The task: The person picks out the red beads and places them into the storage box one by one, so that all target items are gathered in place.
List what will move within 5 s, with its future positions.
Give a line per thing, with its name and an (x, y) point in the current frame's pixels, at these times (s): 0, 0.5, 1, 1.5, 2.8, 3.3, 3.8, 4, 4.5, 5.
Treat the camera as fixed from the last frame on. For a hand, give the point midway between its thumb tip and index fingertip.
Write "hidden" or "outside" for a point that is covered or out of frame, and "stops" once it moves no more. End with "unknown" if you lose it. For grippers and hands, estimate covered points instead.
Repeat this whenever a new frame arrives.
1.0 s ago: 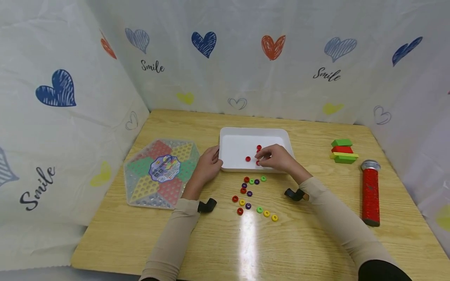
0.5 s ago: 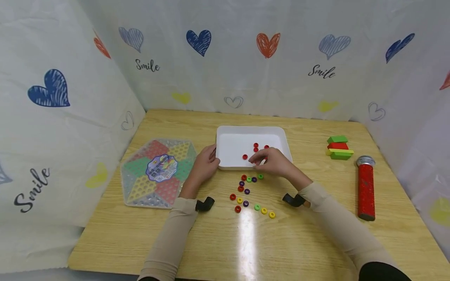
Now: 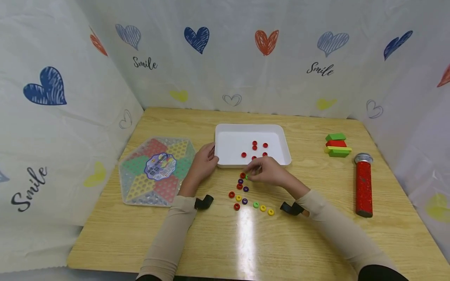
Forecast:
red bead: (239, 187) (239, 187) (239, 189) (238, 189) (245, 149) (245, 143) (242, 146) stops
right hand: (245, 177) (242, 188) (238, 190) (236, 191) (244, 151) (243, 144) (241, 147) stops

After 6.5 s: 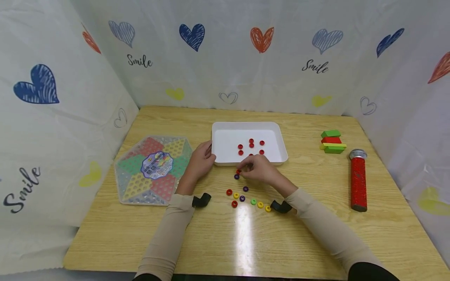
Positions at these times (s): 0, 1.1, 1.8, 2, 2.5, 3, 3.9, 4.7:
red bead: (238, 172) (238, 173) (239, 166) (239, 162) (237, 154) (234, 154) (231, 162) (231, 162)
right hand: (238, 173) (236, 177) (236, 169) (237, 164) (234, 156) (230, 156) (234, 159) (228, 184)

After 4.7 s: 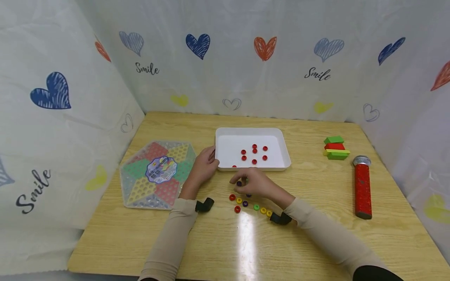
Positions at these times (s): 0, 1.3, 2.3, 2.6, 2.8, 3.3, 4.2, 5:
red bead: (232, 197) (231, 196) (234, 158) (233, 155) (233, 153) (231, 154) stops
right hand: (231, 189) (227, 200) (230, 160) (229, 157) (228, 155) (227, 156) (230, 160) (233, 191)

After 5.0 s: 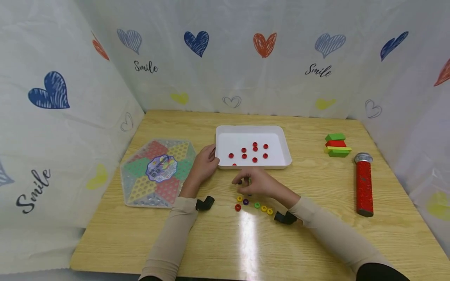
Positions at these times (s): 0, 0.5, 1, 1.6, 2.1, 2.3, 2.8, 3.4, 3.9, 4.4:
red bead: (238, 208) (238, 208) (238, 207) (235, 204) (232, 181) (232, 170) (233, 157) (234, 149) stops
right hand: (233, 189) (234, 208) (234, 211) (232, 208) (230, 184) (230, 171) (229, 159) (230, 150) stops

